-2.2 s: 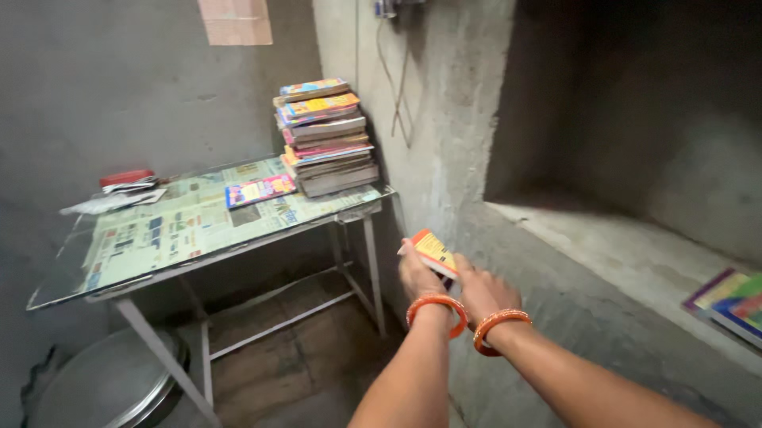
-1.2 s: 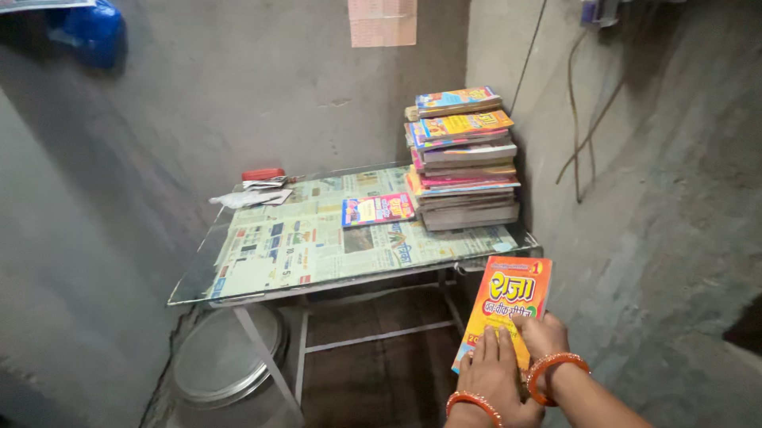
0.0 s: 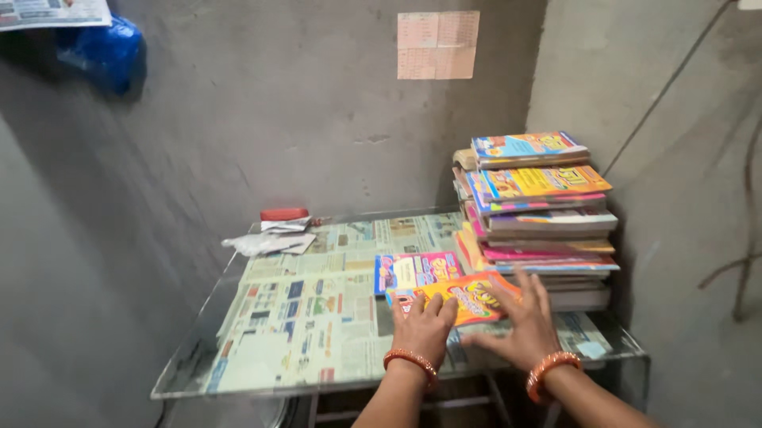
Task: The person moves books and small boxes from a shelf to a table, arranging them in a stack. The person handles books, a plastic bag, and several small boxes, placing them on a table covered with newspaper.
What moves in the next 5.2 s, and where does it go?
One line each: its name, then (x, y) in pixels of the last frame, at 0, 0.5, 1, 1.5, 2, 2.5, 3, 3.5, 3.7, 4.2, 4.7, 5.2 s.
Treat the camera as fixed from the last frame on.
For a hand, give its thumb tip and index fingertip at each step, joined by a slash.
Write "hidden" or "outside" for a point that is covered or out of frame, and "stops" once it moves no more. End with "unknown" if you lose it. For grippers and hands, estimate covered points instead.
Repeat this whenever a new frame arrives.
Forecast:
orange and yellow book: (456, 301) (432, 268) (413, 217) (410, 278) (406, 273) (399, 273) (406, 264) (411, 276) (408, 273) stops
left hand: (441, 322)/(451, 297) (414, 269)/(427, 249) (391, 219)/(403, 205) (383, 296)/(393, 280) (376, 295)/(383, 277) (374, 305)/(372, 278) (383, 287)/(378, 262) (389, 300)/(383, 281) (390, 300)/(379, 277) (381, 292)/(383, 279) (396, 295)/(391, 290) (415, 308)/(396, 290)
right hand: (466, 341)/(484, 277) (455, 277)/(435, 248) (434, 219)/(417, 208) (426, 291)/(414, 279) (420, 295)/(410, 274) (411, 295)/(401, 269) (417, 286)/(411, 265) (413, 291)/(414, 270) (408, 300)/(415, 277) (406, 291)/(413, 268) (411, 301)/(418, 279) (406, 298)/(416, 270)

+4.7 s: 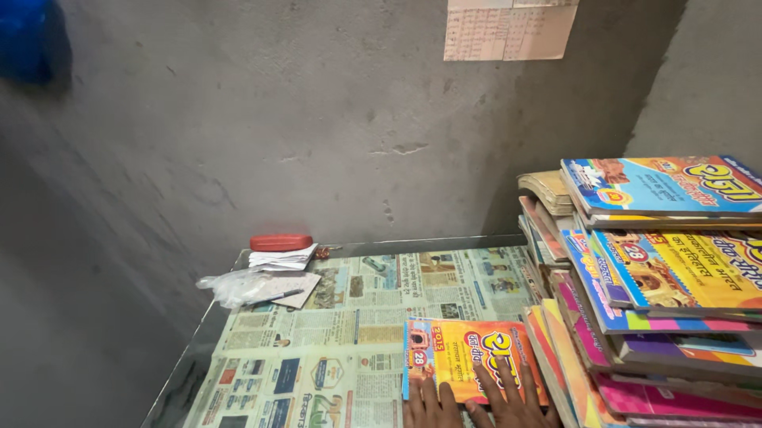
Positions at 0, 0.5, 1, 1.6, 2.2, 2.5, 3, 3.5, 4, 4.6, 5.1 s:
orange and yellow book: (472, 360) (475, 361) (468, 352) (458, 337) (465, 345) (483, 361) stops
left hand: (448, 391)/(440, 384) outside/(449, 389) outside/(447, 372) outside/(451, 365) outside/(458, 376) outside/(446, 385) outside outside unknown
right hand: (472, 409)/(481, 369) (471, 424)/(484, 366) outside/(482, 380) outside/(454, 370) outside/(470, 363) outside/(503, 389) outside outside unknown

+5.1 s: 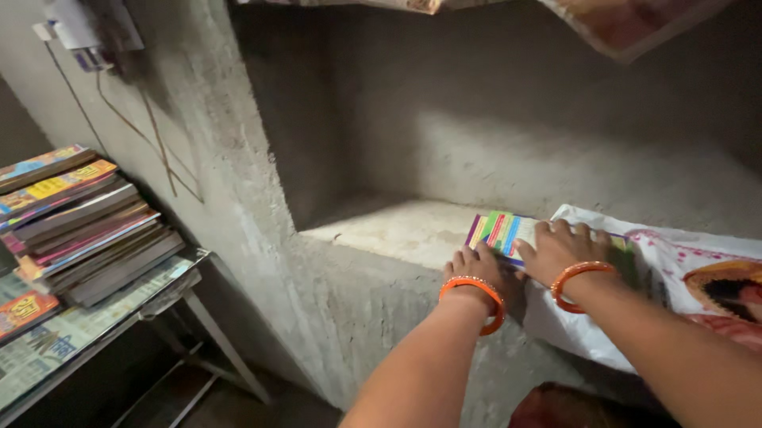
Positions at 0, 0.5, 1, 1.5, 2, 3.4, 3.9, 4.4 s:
bundle of books with green cover: (548, 247) (564, 247) (542, 246) (521, 227) (458, 222) (159, 314) (78, 315) (3, 300)
left hand: (520, 280)/(475, 242) (524, 249)/(478, 247) (502, 228)/(472, 240) (477, 221)/(471, 235) (417, 202)/(418, 216) (173, 321)/(201, 330) (155, 359)/(98, 324) (46, 337)/(21, 302)
right hand: (518, 243)/(543, 231) (593, 233)/(630, 230) (564, 230)/(590, 221) (496, 226)/(518, 227) (480, 240)/(450, 203) (188, 303)/(210, 288) (108, 307)/(122, 304) (45, 299)/(52, 288)

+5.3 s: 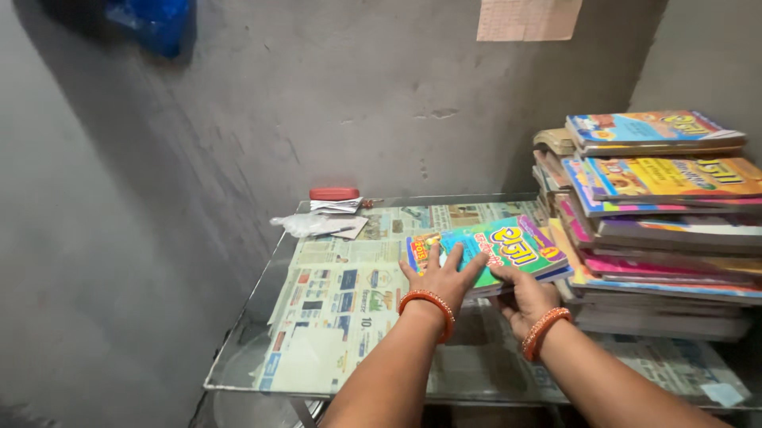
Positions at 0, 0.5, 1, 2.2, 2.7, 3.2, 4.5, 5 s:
bundle of books with green cover: (483, 257) (473, 242) (460, 267) (480, 278) (484, 277) (478, 273) (470, 268) (470, 269)
left hand: (451, 292)/(482, 256) (442, 264)/(464, 233) (435, 271)/(452, 252) (450, 269)/(422, 267) (464, 272)/(422, 258) (450, 259)/(426, 265) (472, 294)/(450, 259) (476, 325)/(452, 280)
right hand: (496, 267)/(503, 265) (481, 246)/(485, 247) (497, 259)/(504, 261) (498, 277)/(533, 277) (499, 273)/(533, 264) (484, 272)/(523, 262) (469, 284)/(482, 259) (468, 288)/(482, 260)

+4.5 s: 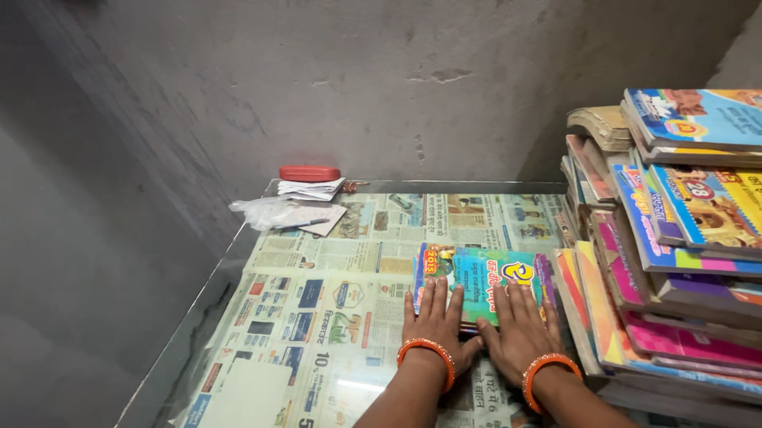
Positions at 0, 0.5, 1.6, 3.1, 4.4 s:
left hand: (484, 340)/(457, 282) (486, 378)/(457, 309) (484, 413)/(488, 376) outside unknown
right hand: (481, 320)/(501, 283) (479, 324)/(502, 284) outside/(525, 399) outside unknown

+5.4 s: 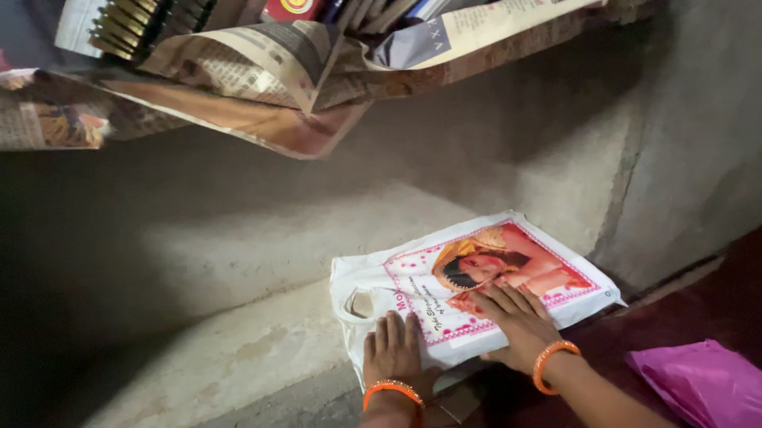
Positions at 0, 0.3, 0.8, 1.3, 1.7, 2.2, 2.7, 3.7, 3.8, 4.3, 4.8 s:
white printed plastic bag: (470, 291) (467, 286) (478, 272) (466, 275) (460, 288) (448, 294) (388, 312) outside outside hidden hidden
left hand: (442, 368)/(406, 309) (411, 348)/(406, 309) (427, 303)/(416, 293) (430, 293)/(424, 277) (421, 311)/(423, 301) (430, 310)/(418, 279) (379, 334)/(379, 297) outside outside unknown
right hand: (484, 357)/(472, 290) (506, 342)/(475, 293) (486, 307)/(464, 266) (477, 308)/(459, 284) (511, 319)/(475, 276) (514, 308)/(475, 280) (475, 317)/(428, 280) outside outside unknown

